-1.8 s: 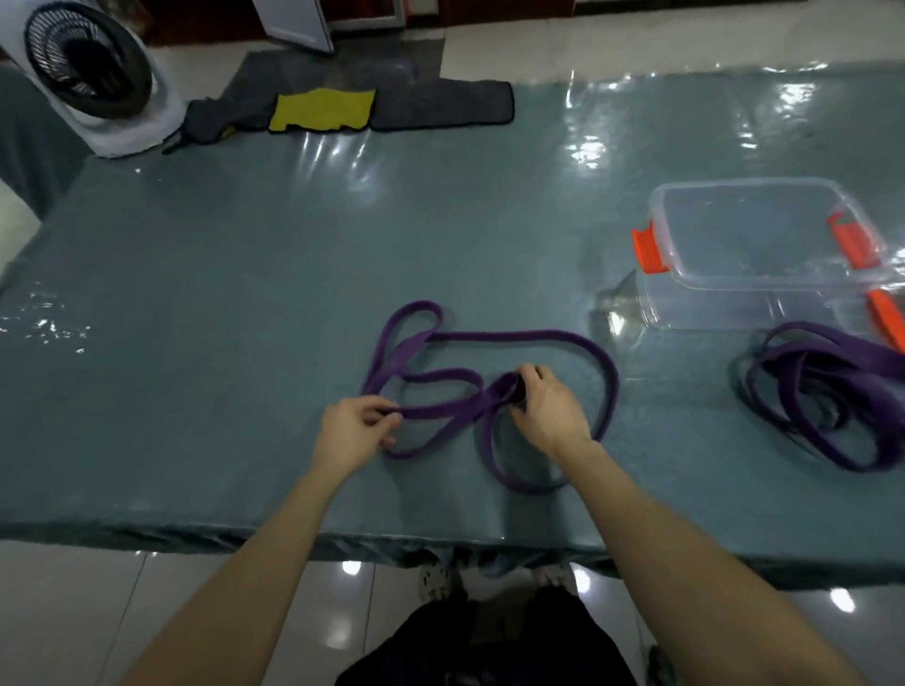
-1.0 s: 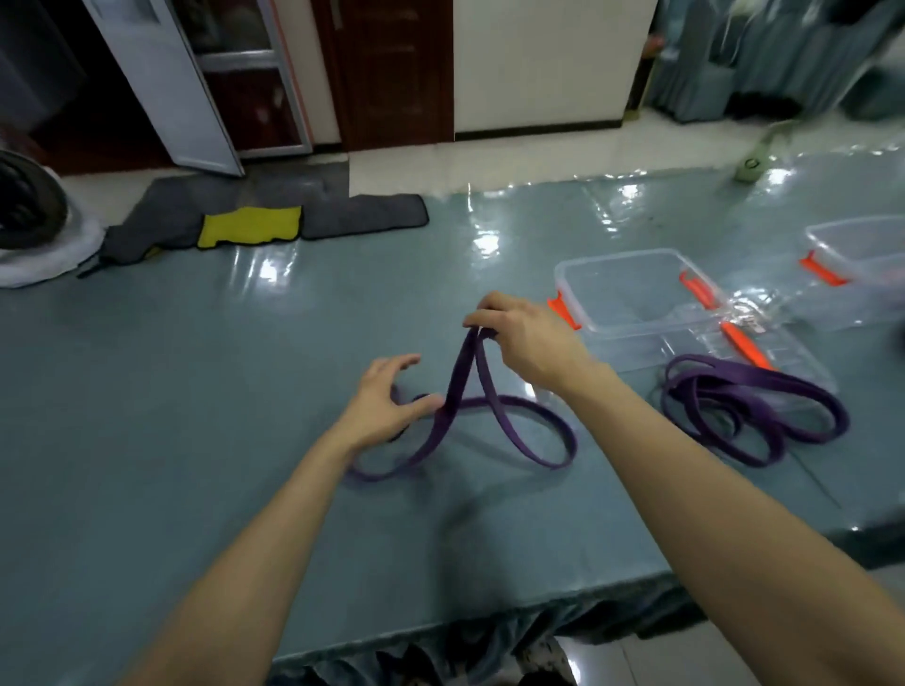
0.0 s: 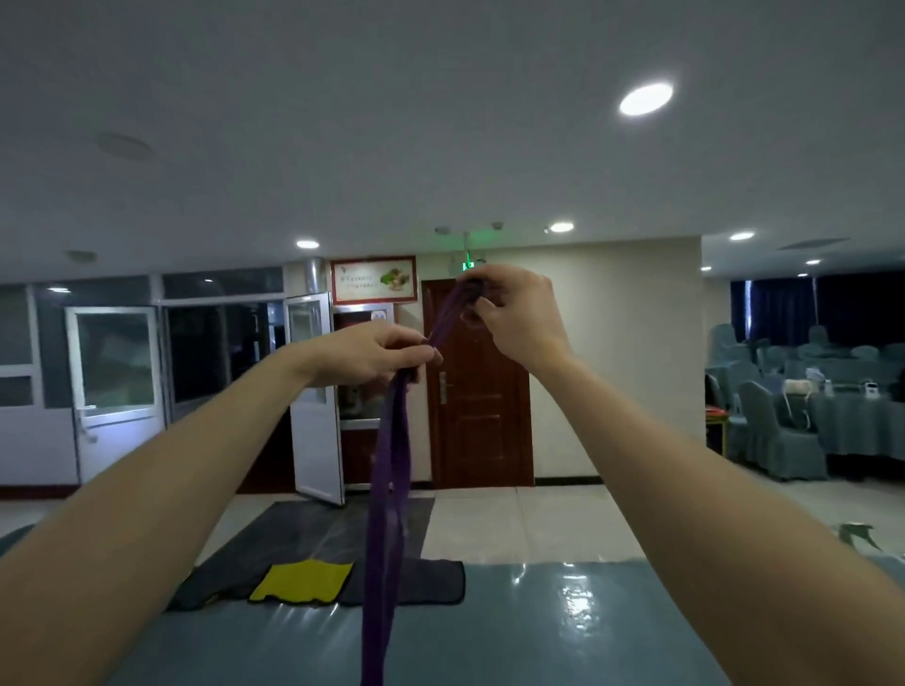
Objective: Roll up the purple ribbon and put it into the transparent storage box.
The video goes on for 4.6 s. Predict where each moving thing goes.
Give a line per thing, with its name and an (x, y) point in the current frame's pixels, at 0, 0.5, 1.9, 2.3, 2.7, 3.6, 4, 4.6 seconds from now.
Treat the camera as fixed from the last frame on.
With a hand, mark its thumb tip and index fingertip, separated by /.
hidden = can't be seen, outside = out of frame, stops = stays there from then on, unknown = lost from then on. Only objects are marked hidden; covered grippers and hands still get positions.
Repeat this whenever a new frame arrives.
purple ribbon: (393, 446) (409, 548) outside outside outside outside outside outside
left hand: (431, 350)/(437, 365) (431, 422)/(432, 410) outside outside outside/(537, 679) outside outside outside
right hand: (480, 303)/(459, 280) (494, 387)/(491, 366) outside/(512, 674) outside outside outside outside outside

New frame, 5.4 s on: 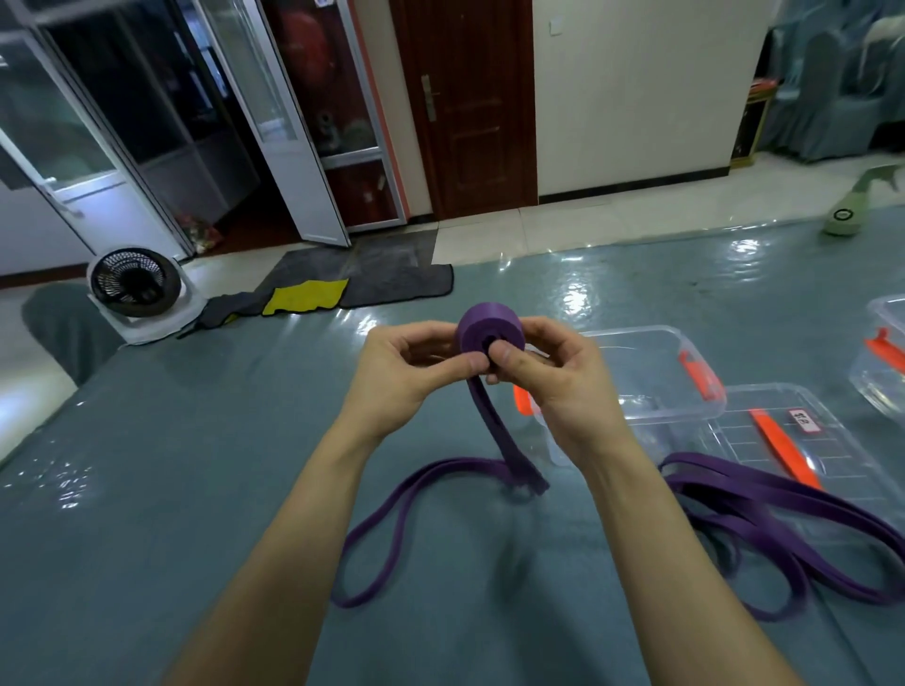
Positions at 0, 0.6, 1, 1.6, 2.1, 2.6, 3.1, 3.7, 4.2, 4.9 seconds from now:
purple ribbon: (481, 396) (430, 458) (451, 408) (433, 428) (468, 370) (444, 406) (424, 395) (364, 373) (292, 339) (204, 40)
left hand: (485, 362)/(481, 331) (449, 424)/(437, 406) (458, 394)/(459, 356) (454, 421)/(441, 395) (452, 396)/(458, 358) (440, 416)/(440, 387) (416, 402)/(420, 366) (356, 389)/(358, 366) (286, 343)/(286, 323) (179, 61)/(195, 38)
right hand: (495, 353)/(496, 337) (445, 423)/(455, 398) (478, 381)/(491, 356) (450, 424)/(459, 403) (475, 370)/(479, 349) (454, 413)/(462, 356) (426, 406)/(438, 382) (364, 387)/(384, 336) (297, 341)/(307, 324) (204, 7)/(227, 11)

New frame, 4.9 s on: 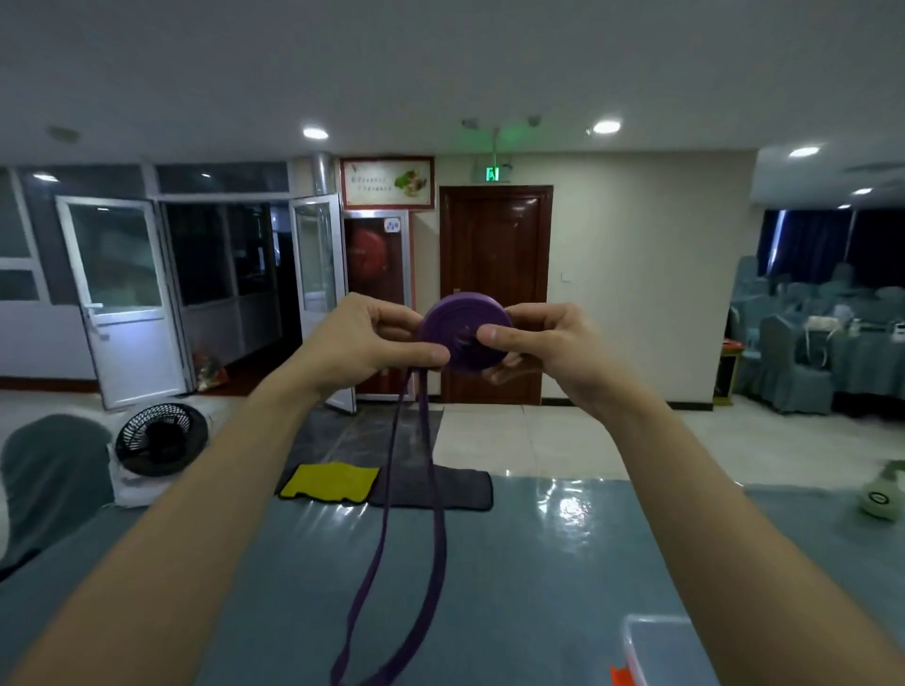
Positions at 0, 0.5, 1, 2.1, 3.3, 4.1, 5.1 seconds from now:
purple ribbon: (460, 342) (448, 425) (452, 451) (462, 662) (467, 645) (474, 652) outside
left hand: (442, 359)/(443, 334) (438, 434)/(439, 409) (452, 455)/(451, 430) (462, 659)/(457, 627) (472, 643)/(473, 615) (464, 664)/(468, 627) outside
right hand: (483, 331)/(475, 321) (458, 419)/(458, 397) (450, 450)/(453, 429) outside/(473, 649) (465, 657)/(481, 640) (483, 662)/(489, 614) outside

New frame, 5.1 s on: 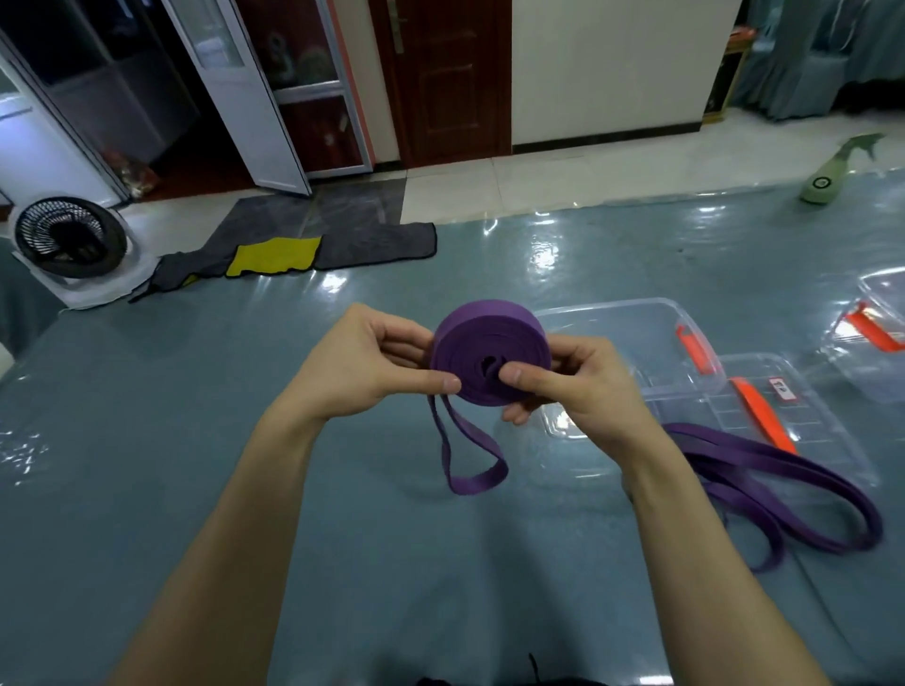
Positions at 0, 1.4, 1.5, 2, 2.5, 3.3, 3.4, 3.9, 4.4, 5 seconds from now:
purple ribbon: (486, 358) (573, 339) (573, 338) (550, 388) (604, 328) (558, 386) (556, 388) (593, 350) (616, 312) (597, 314)
left hand: (453, 387)/(454, 355) (559, 354)/(548, 317) (560, 352)/(546, 316) (544, 394)/(530, 365) (577, 352)/(572, 318) (552, 398)/(522, 370) (549, 398)/(518, 369) (590, 313)/(543, 290) (572, 295)/(566, 271) (572, 295)/(565, 265)
right hand: (498, 374)/(496, 356) (593, 347)/(580, 337) (590, 352)/(577, 342) (554, 396)/(556, 382) (613, 339)/(608, 333) (567, 405)/(562, 377) (563, 411)/(560, 386) (595, 363)/(580, 360) (628, 317)/(594, 326) (590, 360)/(608, 304)

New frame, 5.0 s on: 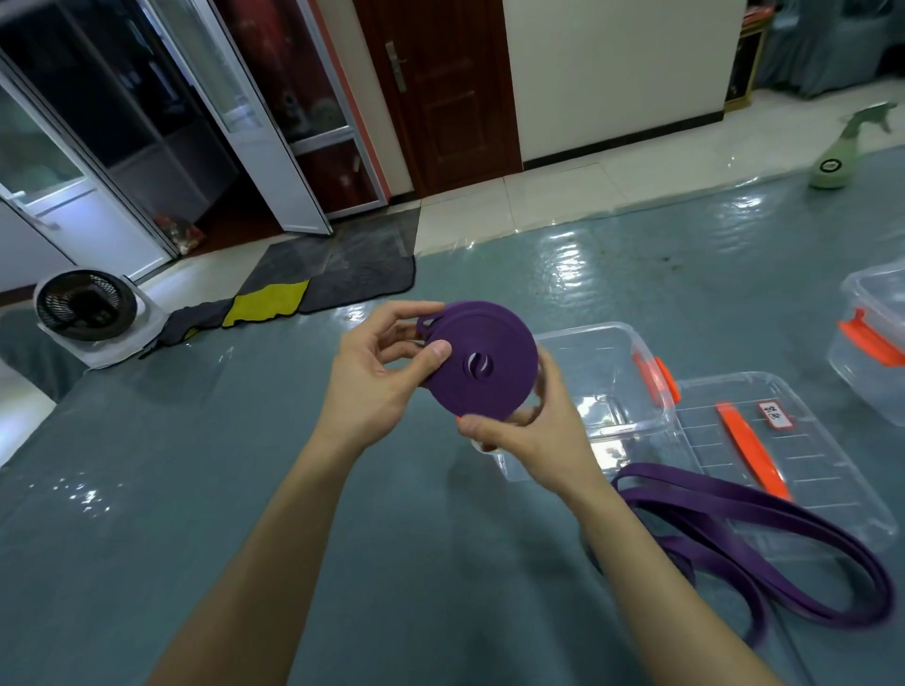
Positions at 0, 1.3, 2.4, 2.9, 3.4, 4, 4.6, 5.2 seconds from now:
purple ribbon: (479, 362) (547, 412) (563, 425) stops
purple ribbon: (738, 545) (738, 545) (738, 545) (738, 545) (711, 560) (421, 503) (440, 558) (401, 556)
left hand: (445, 345)/(437, 312) (531, 406)/(527, 396) (541, 415)/(526, 420) (551, 422)/(543, 407) (619, 556)/(614, 565) (320, 508)/(302, 497) (419, 678)/(395, 608) (296, 642)/(292, 642)
right hand: (459, 419)/(509, 345) (540, 437)/(572, 390) (599, 360)/(593, 356) (655, 535)/(737, 495) (741, 634)/(770, 612) (509, 517)/(519, 485) (546, 665)/(567, 590) (602, 623)/(571, 569)

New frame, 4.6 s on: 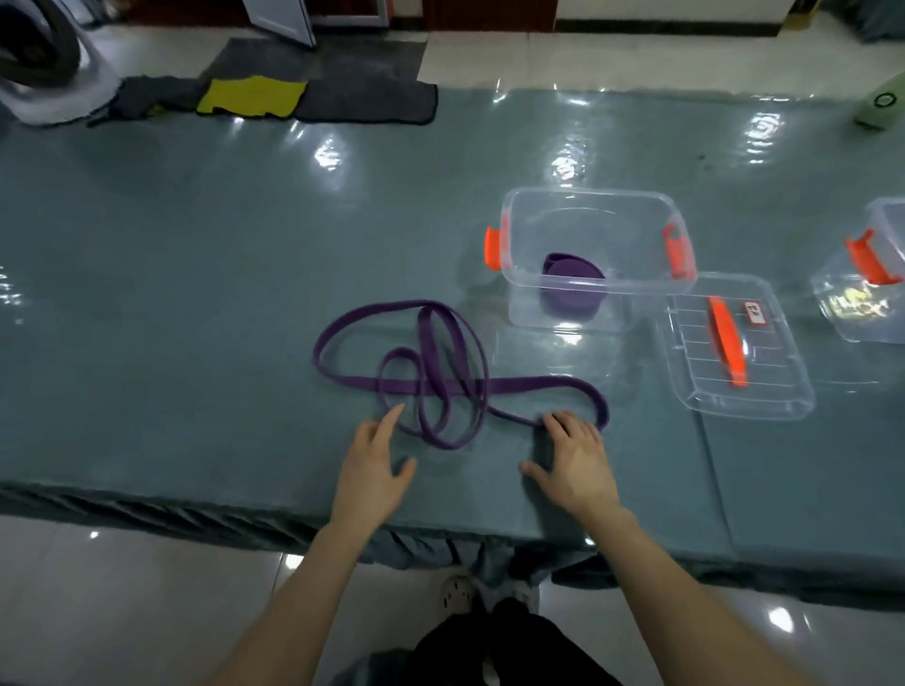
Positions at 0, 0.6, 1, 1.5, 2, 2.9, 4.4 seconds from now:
purple ribbon: (445, 372) (408, 366) (413, 380) (386, 349) (281, 156) outside outside
left hand: (414, 457)/(400, 404) (307, 415)/(297, 418) (362, 463)/(357, 463) (367, 380)/(362, 381) (76, 91)/(97, 121) unknown
right hand: (521, 462)/(548, 415) (574, 438)/(555, 400) (484, 408)/(474, 390) (441, 371)/(445, 365) outside unknown

